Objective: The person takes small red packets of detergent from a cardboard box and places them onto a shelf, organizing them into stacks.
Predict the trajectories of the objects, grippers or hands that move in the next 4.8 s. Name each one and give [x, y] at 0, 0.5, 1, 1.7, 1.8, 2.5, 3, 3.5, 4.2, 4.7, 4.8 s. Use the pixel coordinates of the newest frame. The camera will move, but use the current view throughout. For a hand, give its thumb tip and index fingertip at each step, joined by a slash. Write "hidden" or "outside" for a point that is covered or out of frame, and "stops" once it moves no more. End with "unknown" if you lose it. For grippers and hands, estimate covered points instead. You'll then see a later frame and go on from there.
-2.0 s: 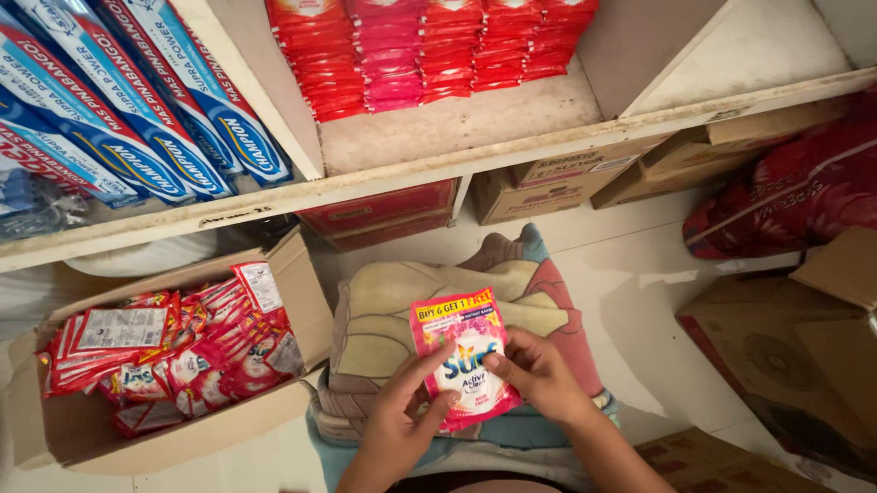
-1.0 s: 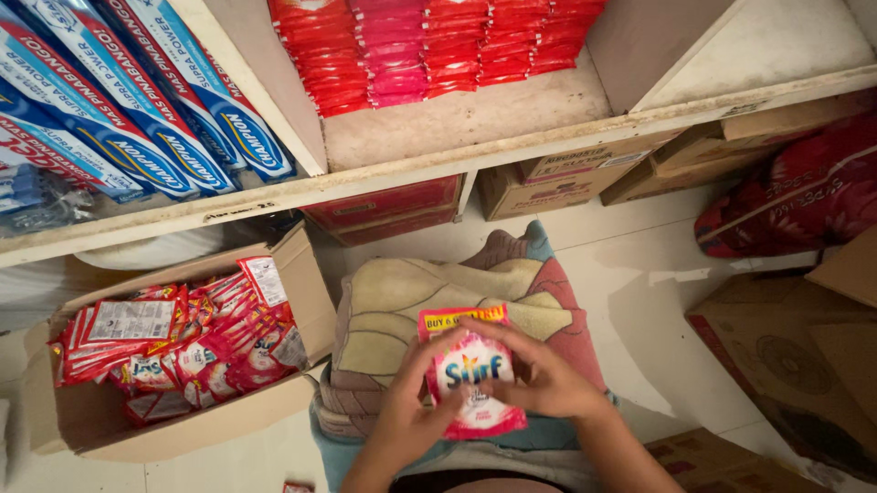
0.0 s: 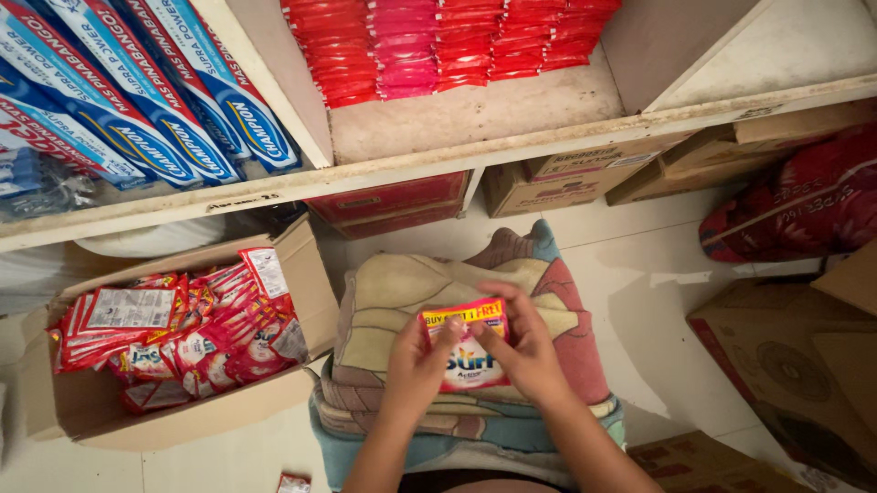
pink Surf detergent packet: [466, 346] [463, 340] [458, 351] [447, 328] [450, 333] [422, 243] [407, 5] hidden hidden hidden hidden
left hand: [457, 324]/[457, 314] [440, 317]/[456, 317] [418, 320]/[429, 313] [412, 322]/[422, 323] [411, 324]/[422, 324] [382, 245]/[382, 231] outside outside [405, 41]/[405, 36] [418, 47]/[412, 26] [414, 66]/[403, 23]
right hand: [477, 327]/[485, 291] [485, 308]/[473, 311] [481, 306]/[480, 314] [477, 300]/[481, 315] [476, 303]/[480, 318] [456, 245]/[456, 213] outside outside [421, 35]/[417, 18] [415, 18]/outside [430, 70]/[441, 29]

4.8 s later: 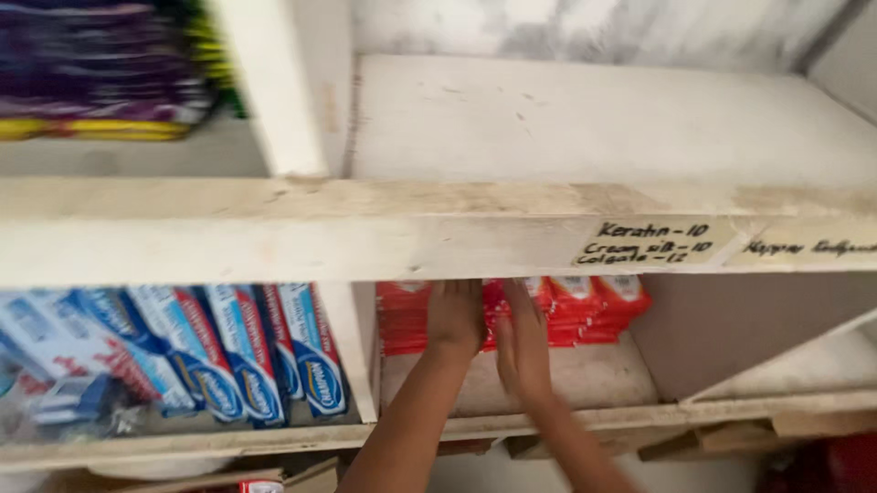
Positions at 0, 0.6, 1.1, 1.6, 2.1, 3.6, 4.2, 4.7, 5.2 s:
left hand: [478, 305]/[470, 269] outside outside outside outside outside outside outside outside
right hand: [500, 327]/[510, 293] [625, 478]/[598, 473] outside outside outside outside outside outside outside

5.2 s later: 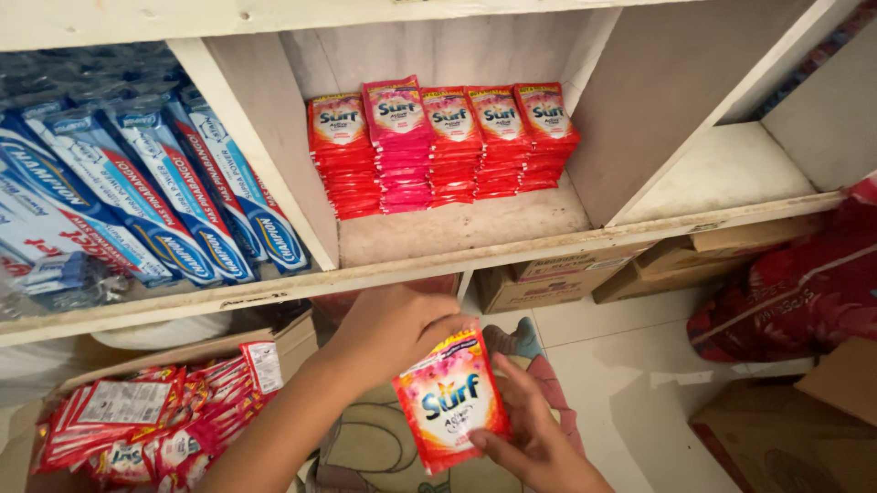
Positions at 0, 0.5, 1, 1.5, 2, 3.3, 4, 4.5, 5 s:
red Surf detergent packet: [451, 398] [469, 384] [466, 320] [460, 137] hidden hidden [436, 113] stops
left hand: [467, 326]/[449, 332] [413, 346]/[414, 321] [434, 330]/[437, 289] [429, 122]/[428, 106] [433, 112]/[431, 95] [424, 213]/[416, 185] [224, 458]/[219, 457] [250, 395]/[243, 388] [253, 378]/[240, 379]
right hand: [474, 440]/[479, 372] [484, 442]/[492, 358] [491, 354]/[493, 290] [483, 144]/[483, 113] [465, 154]/[464, 135] [427, 263]/[432, 232] [316, 461]/[302, 450] [306, 458]/[294, 456] [303, 455]/[289, 452]

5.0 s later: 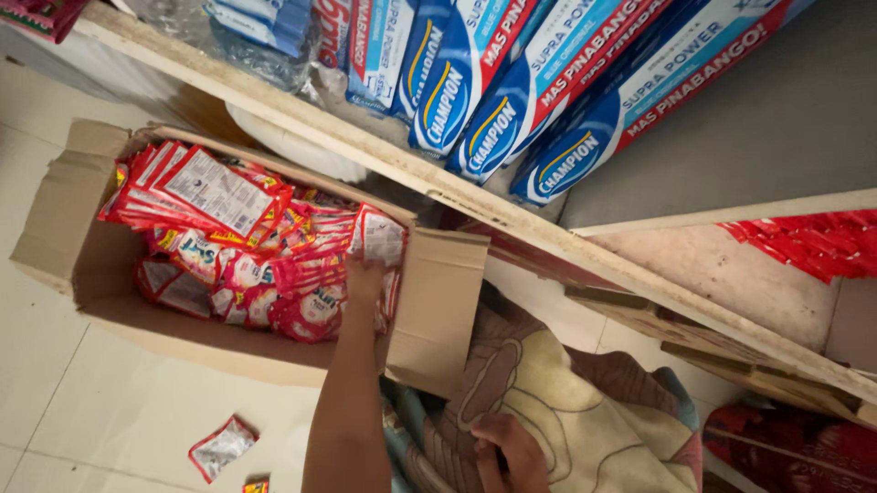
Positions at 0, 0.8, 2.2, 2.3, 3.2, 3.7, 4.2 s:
red Surf detergent packet: [380, 238] [356, 278] outside outside outside outside outside
left hand: [383, 261]/[364, 249] [354, 292]/[356, 283] outside outside outside outside outside
right hand: [485, 438]/[479, 430] [479, 443]/[475, 430] outside outside outside outside outside

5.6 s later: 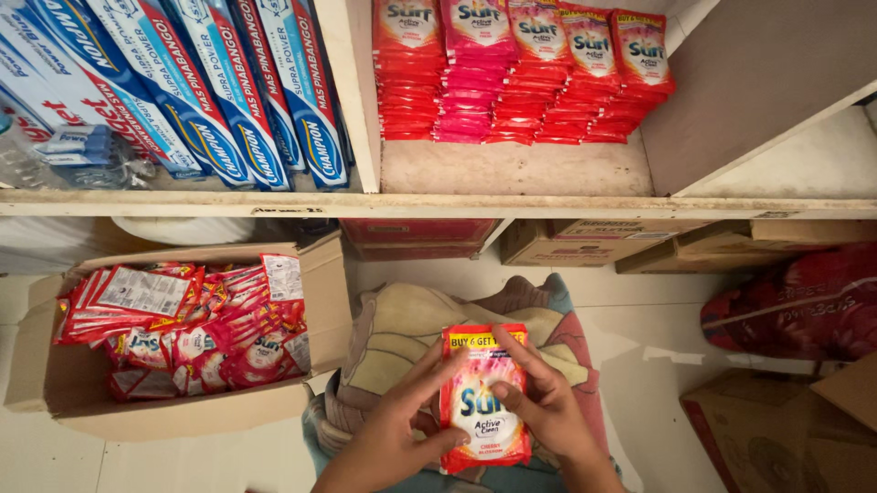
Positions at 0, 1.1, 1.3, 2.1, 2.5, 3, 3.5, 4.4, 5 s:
red Surf detergent packet: [484, 397] [485, 342] [509, 304] [580, 124] [621, 72] hidden hidden hidden [602, 41]
left hand: [464, 438]/[463, 344] [468, 362]/[463, 295] [470, 335]/[466, 265] [540, 143]/[556, 64] [602, 55]/[606, 26] [602, 31]/[600, 4] [602, 31]/[597, 2] [589, 34]/[579, 1] [374, 229]/[353, 185]
right hand: [494, 388]/[495, 334] [514, 383]/[513, 317] [540, 342]/[542, 277] [598, 153]/[605, 113] [638, 86]/[644, 65] [615, 107]/[613, 83] [578, 132]/[586, 87] [576, 131]/[576, 90] [593, 126]/[593, 62]

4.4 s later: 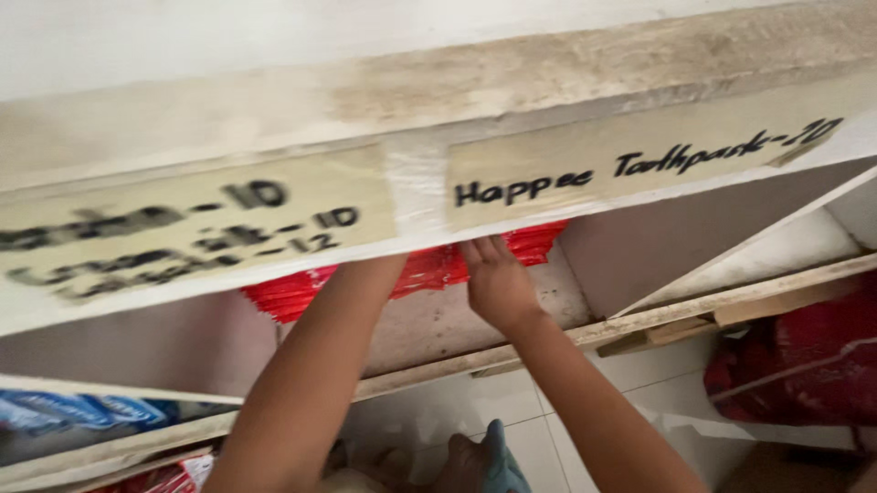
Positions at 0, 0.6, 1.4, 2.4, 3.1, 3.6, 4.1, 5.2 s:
left hand: [456, 187]/[439, 154] [238, 469]/[204, 419] outside outside outside outside outside outside
right hand: [477, 276]/[466, 233] [491, 272]/[471, 212] [354, 468]/[358, 418] outside outside outside outside outside

